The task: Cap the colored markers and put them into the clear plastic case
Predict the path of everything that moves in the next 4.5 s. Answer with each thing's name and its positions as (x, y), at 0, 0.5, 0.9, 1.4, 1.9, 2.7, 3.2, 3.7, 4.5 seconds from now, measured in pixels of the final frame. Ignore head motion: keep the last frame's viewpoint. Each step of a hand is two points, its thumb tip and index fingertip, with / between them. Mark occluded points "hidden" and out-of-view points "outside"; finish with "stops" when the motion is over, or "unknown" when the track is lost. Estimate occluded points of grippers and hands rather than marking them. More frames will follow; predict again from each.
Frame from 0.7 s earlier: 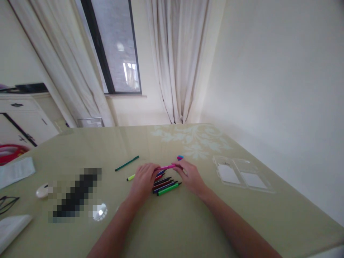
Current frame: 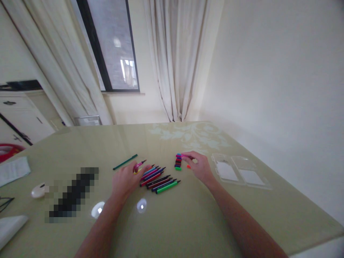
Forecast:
bright green marker: (167, 187) (167, 187) (167, 187) (167, 187) (167, 187) (167, 187) (167, 187) (166, 182) (163, 180)
dark green marker: (125, 161) (131, 158) (132, 162) (164, 174) (136, 160) (149, 163) (142, 161) stops
pink marker cap: (184, 156) (192, 158) (191, 159) (191, 160) hidden hidden hidden hidden hidden
dark green marker cap: (135, 156) (135, 156) (137, 159) (160, 156) (188, 153) (190, 156) (190, 157) hidden hidden
left hand: (148, 165)/(139, 174) (130, 162)/(130, 162) (125, 165)/(125, 164) (166, 175)/(162, 174) (145, 163)/(136, 170) (145, 162)/(146, 166) (160, 171)/(155, 164) (168, 181)/(160, 165) (165, 178)/(163, 178)
right hand: (182, 157)/(180, 157) (191, 158)/(188, 160) (189, 156)/(186, 157) (168, 174)/(163, 170) (185, 155)/(182, 153) (191, 157)/(190, 157) (190, 156)/(189, 158) (186, 156)/(185, 157) (178, 171)/(178, 172)

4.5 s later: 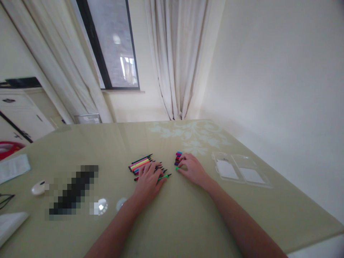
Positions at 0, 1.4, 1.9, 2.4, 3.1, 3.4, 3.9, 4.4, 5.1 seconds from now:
bright green marker: (163, 178) (164, 174) (182, 196) (180, 200) stops
brown marker: (162, 182) (162, 182) (162, 182) (155, 173) (157, 168) (160, 168) (167, 170) (177, 182) (179, 192)
dark purple marker: (162, 184) (162, 184) (162, 184) (162, 184) (162, 184) (162, 184) (162, 184) (161, 179) (160, 169)
bright green marker cap: (177, 168) (170, 172) hidden hidden hidden hidden hidden hidden hidden
left hand: (165, 177)/(163, 177) (167, 173)/(167, 173) (183, 199)/(184, 192) (152, 173)/(151, 176) (156, 168)/(156, 169) (158, 169)/(161, 167) (162, 171)/(164, 171) (158, 174)/(156, 176) (160, 170)/(161, 167)
right hand: (178, 170)/(179, 170) (171, 172)/(173, 173) (185, 159)/(183, 159) (183, 159)/(180, 160) (176, 163)/(175, 162) (174, 163)/(172, 162) (173, 167)/(172, 168) (187, 177)/(187, 176) (178, 164)/(177, 163)

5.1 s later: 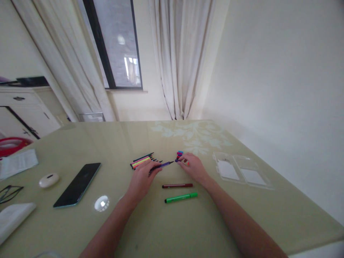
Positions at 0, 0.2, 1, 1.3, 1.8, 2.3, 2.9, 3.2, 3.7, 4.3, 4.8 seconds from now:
dark purple marker: (161, 166) (160, 165) (167, 167) (174, 180) (174, 187) stops
black marker: (151, 172) (151, 172) (151, 172) (151, 172) (156, 170) (161, 168) (164, 168) (165, 168) (164, 170) (168, 180) (166, 184)
black marker cap: (179, 159) (179, 159) (179, 159) (179, 159) (179, 162) (176, 163) (175, 165) (175, 167) hidden hidden hidden
left hand: (160, 168)/(161, 165) (159, 165)/(160, 164) (162, 169)/(163, 169) (171, 182)/(173, 182) (153, 172)/(153, 172) (159, 170)/(160, 170) (161, 170)/(163, 169) (163, 170)/(165, 169) (163, 171)/(165, 170) (168, 182)/(169, 183) (149, 171)/(149, 171)
right hand: (178, 163)/(178, 162) (177, 161)/(177, 160) (174, 166)/(174, 166) (182, 159)/(181, 161) (181, 164)/(180, 163) (176, 164)/(175, 163) (172, 167)/(172, 167) (172, 168)/(171, 169) (171, 171)/(171, 170) (181, 158)/(178, 157) (180, 161)/(181, 162)

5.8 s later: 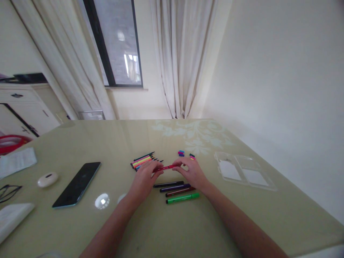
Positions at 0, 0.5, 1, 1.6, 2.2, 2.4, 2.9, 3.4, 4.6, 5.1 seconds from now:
red marker: (167, 168) (167, 172) (175, 181) (171, 183) stops
dark blue marker: (153, 166) (153, 166) (153, 166) (155, 167) (160, 165) (161, 165) (165, 166) (166, 168) (169, 180) (169, 180)
magenta marker: (147, 167) (147, 167) (147, 167) hidden hidden hidden hidden hidden (156, 166) (164, 165)
dark blue marker cap: (182, 156) (182, 156) (182, 156) (182, 161) (177, 161) (176, 161) (177, 163) hidden hidden hidden
magenta marker cap: (181, 153) (181, 153) (181, 153) (181, 153) (181, 153) (181, 153) (181, 153) (181, 153) (180, 157) (177, 161)
left hand: (163, 170)/(163, 169) (166, 171)/(168, 173) (172, 178)/(175, 182) (153, 170)/(152, 169) (158, 165)/(160, 164) (159, 166)/(161, 165) (162, 168)/(164, 166) (163, 168)/(165, 167) (151, 167)/(152, 168) (160, 166)/(160, 166)
right hand: (172, 166)/(173, 167) (173, 168)/(174, 170) (185, 159)/(181, 154) (183, 161)/(181, 162) (177, 163)/(174, 162) (176, 163)/(174, 161) (175, 165)/(173, 165) (175, 165)/(174, 165) (180, 159)/(179, 159) (175, 162)/(174, 162)

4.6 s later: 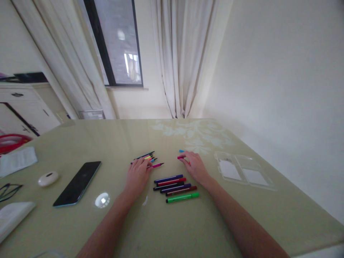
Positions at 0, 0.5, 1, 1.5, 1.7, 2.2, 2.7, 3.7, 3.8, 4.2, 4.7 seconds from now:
magenta marker: (156, 166) (164, 164) (169, 166) (168, 173) stops
light blue marker: (146, 164) (146, 164) (146, 164) (151, 162) (151, 163) (158, 163) (163, 164) (172, 173) (171, 174) (168, 176) (168, 176)
magenta marker cap: (181, 157) (177, 160) (177, 164) hidden hidden hidden hidden hidden hidden hidden hidden
light blue marker cap: (182, 151) (182, 151) (182, 151) (182, 151) (182, 151) (180, 157) (175, 162) hidden hidden hidden hidden
orange marker cap: hidden hidden hidden hidden hidden hidden hidden (191, 164) (191, 164) (190, 164) (182, 162)
left hand: (151, 166)/(152, 167) (160, 165)/(160, 166) (162, 167)/(165, 166) (147, 162)/(148, 162) (147, 164)/(148, 164) (156, 163)/(158, 161) (160, 166)/(162, 164) (169, 174)/(171, 173) (170, 175)/(172, 174) (144, 163)/(145, 160) (144, 164)/(143, 163)
right hand: (180, 158)/(179, 159) (176, 162)/(174, 161) (174, 165)/(172, 166) (181, 167)/(180, 168) (183, 156)/(181, 155) (181, 158)/(179, 157) (176, 162)/(174, 161) (190, 156)/(189, 157) (192, 159)/(192, 160) (189, 163)/(189, 164) (178, 162)/(179, 162)

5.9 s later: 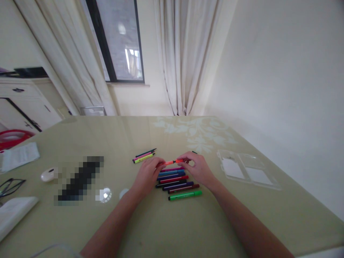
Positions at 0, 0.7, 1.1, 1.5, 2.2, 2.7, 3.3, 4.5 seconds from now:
orange marker: (168, 163) (171, 165) (169, 170) stops
yellow marker: (143, 159) (143, 159) (147, 157) (151, 158) (167, 160) (171, 164) (172, 170) (169, 171)
pink marker: (142, 157) (142, 157) (142, 157) (142, 157) (142, 157) (142, 157) (142, 157) (169, 162)
yellow marker cap: hidden hidden hidden (197, 157) (183, 158) (181, 162) hidden hidden
pink marker cap: hidden hidden hidden hidden hidden hidden (195, 156) (181, 159)
left hand: (164, 164)/(165, 166) (167, 166)/(169, 167) (143, 159)/(145, 156) (146, 159)/(146, 159) (162, 161)/(164, 162) (165, 164)/(168, 165) (166, 168)/(167, 168) (161, 162)/(163, 164)
right hand: (178, 161)/(177, 161) (179, 163)/(178, 163) (182, 167)/(182, 166) (195, 157)/(195, 158) (180, 159)/(181, 158) (180, 162)/(179, 163) (195, 151)/(194, 152) (180, 160)/(179, 161)

